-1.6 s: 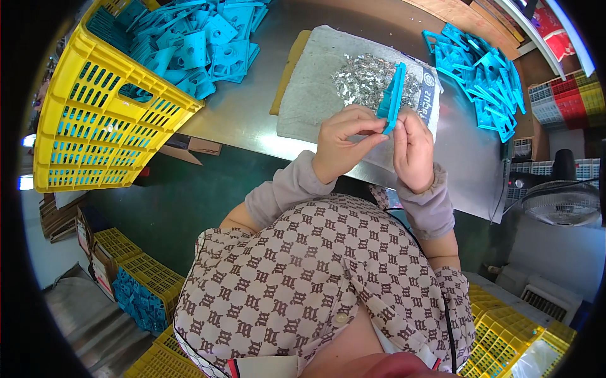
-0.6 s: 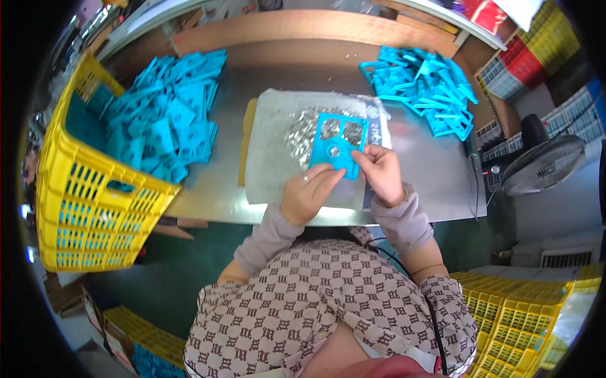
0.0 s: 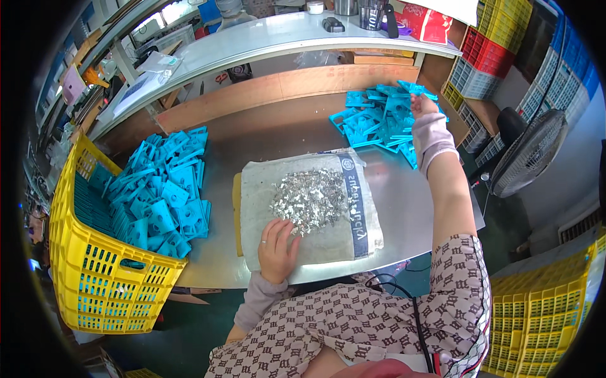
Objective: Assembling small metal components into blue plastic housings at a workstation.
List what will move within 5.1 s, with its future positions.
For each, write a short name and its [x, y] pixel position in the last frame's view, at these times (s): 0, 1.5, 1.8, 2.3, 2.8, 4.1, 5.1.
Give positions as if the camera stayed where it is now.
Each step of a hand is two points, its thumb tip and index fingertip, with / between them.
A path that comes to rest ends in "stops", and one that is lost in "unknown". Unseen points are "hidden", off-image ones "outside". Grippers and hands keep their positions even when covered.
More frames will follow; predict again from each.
heap of blue plastic housings: [159, 191] [163, 191] [170, 192] [171, 196] [172, 187] [166, 195] [169, 209]
left hand: [296, 238]/[291, 224] [192, 212]/[165, 213] [204, 206]/[182, 207] [161, 215]/[147, 228] [136, 203]/[119, 207] [217, 197]/[204, 193] [233, 225]/[235, 226]
right hand: [419, 91]/[415, 95] [393, 155]/[390, 148] [395, 154]/[392, 149] [394, 154]/[393, 149] [394, 156]/[393, 151] [389, 164]/[389, 157] [373, 201]/[372, 199]

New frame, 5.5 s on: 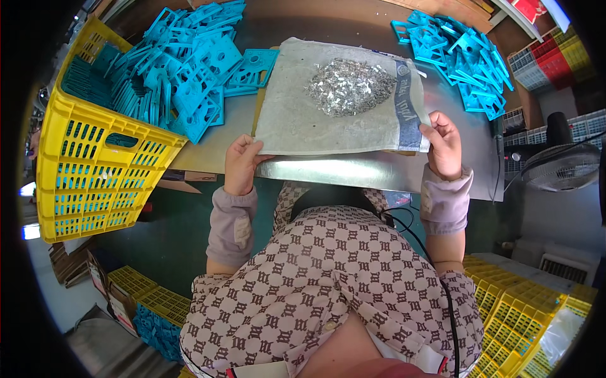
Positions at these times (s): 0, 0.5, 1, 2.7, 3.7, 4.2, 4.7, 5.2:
clear plastic bag of metal parts: hidden hidden hidden hidden [545, 289] [507, 77] [464, 68] [472, 121]
left hand: [259, 142]/[255, 147] [304, 137]/[303, 127] [334, 132]/[339, 116] [379, 150]/[386, 129] [410, 187]/[424, 164] [414, 91]/[452, 105] [366, 45]/[395, 49] [416, 85]/[413, 91]
right hand: [419, 128]/[425, 130] [404, 127]/[407, 124] [379, 115]/[380, 112] unknown

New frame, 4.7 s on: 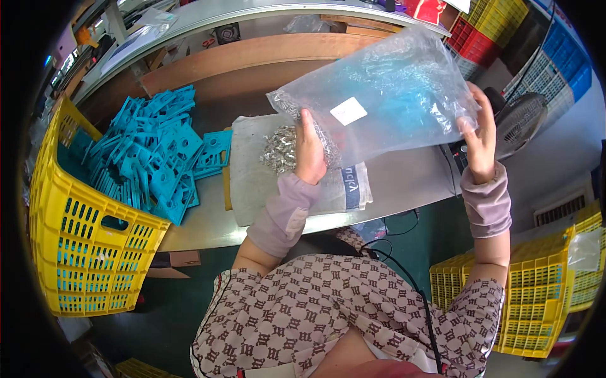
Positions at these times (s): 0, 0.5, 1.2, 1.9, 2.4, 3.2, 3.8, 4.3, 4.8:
clear plastic bag of metal parts: [379, 99] [402, 139] [406, 152] [399, 139] [400, 132] [403, 178] [385, 170] [354, 167] [249, 130]
handful of small metal springs: hidden hidden hidden hidden hidden hidden hidden [341, 145] [355, 131]
left hand: [299, 109]/[324, 104] [348, 128]/[349, 134] [324, 121]/[347, 117] [359, 182]/[361, 153] [365, 188]/[360, 145] [362, 161]/[368, 151] [331, 144]/[346, 140] [285, 161]/[317, 145] [191, 169]/[207, 146]
right hand: [460, 116]/[466, 86] [462, 94]/[454, 88] [472, 106]/[465, 99] [464, 103]/[448, 104] [478, 103]/[455, 93] [369, 176]/[363, 159] [359, 168]/[365, 139] [343, 130]/[333, 133] [350, 115]/[346, 121]

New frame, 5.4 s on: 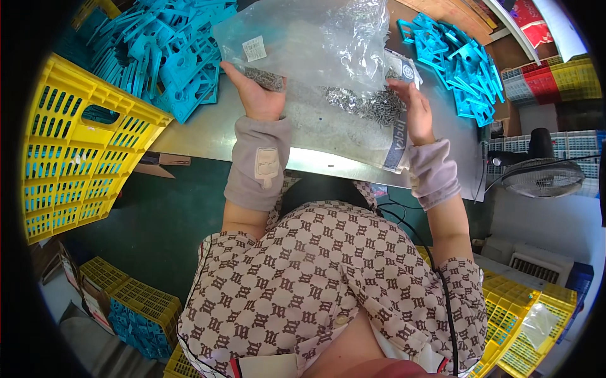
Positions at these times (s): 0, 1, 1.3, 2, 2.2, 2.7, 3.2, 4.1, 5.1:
clear plastic bag of metal parts: [305, 43] [328, 79] [326, 75] [319, 56] [310, 56] [308, 47] [305, 42] [519, 119] [543, 336]
left hand: [219, 63]/[248, 41] [238, 51]/[263, 51] [258, 57]/[262, 46] [294, 71]/[243, 44] [269, 62]/[245, 42] [228, 57]/[259, 36] [229, 59]/[259, 38] [439, 123]/[444, 105] [408, 124]/[408, 132]
right hand: [408, 84]/[390, 82] [366, 199]/[367, 194] [347, 185]/[343, 174] [328, 167]/[328, 159] [321, 173]/[323, 166] [361, 203]/[365, 205] [404, 93]/[402, 95] [523, 183]/[525, 152] [547, 333]/[546, 338]

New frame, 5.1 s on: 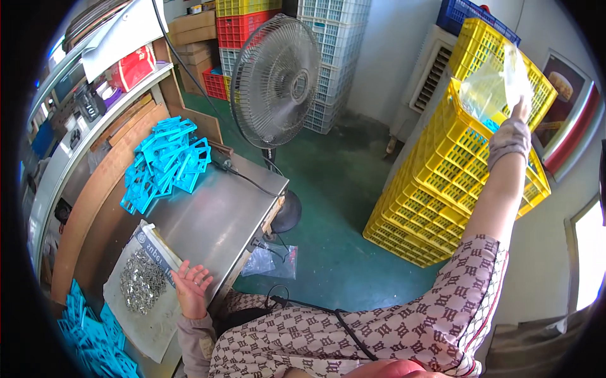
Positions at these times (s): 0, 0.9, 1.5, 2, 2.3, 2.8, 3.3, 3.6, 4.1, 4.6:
clear plastic bag of metal parts: [514, 78] [495, 111] stops
left hand: [171, 270]/[188, 260] [234, 235]/[234, 221] unknown
right hand: [512, 73]/[518, 75] [207, 13]/outside unknown

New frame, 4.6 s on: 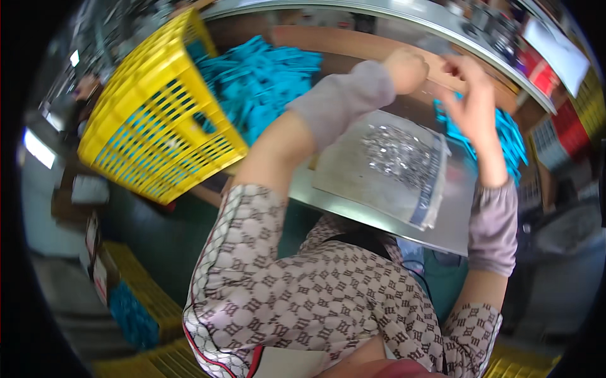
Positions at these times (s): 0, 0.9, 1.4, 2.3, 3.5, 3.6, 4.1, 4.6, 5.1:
blue plastic housing: hidden hidden [251, 87] [377, 128] [347, 146] stops
small shiny metal clip: hidden hidden hidden hidden hidden hidden [398, 162] [380, 177] [380, 178]
left hand: [424, 85]/[419, 78] [307, 134]/[303, 126] [266, 107]/[260, 104] [358, 137]/[365, 132] [396, 146]/[398, 140] [397, 146]/[400, 140] [392, 162]/[394, 159] [369, 180]/[376, 175] [372, 185]/[374, 181]
right hand: [438, 84]/[443, 63] [458, 226]/[462, 209] [436, 192]/[437, 184] [420, 175]/[421, 175] [424, 173]/[426, 172] [424, 173]/[426, 172] [422, 175]/[424, 174] [412, 179]/[414, 178] [410, 184]/[415, 177]

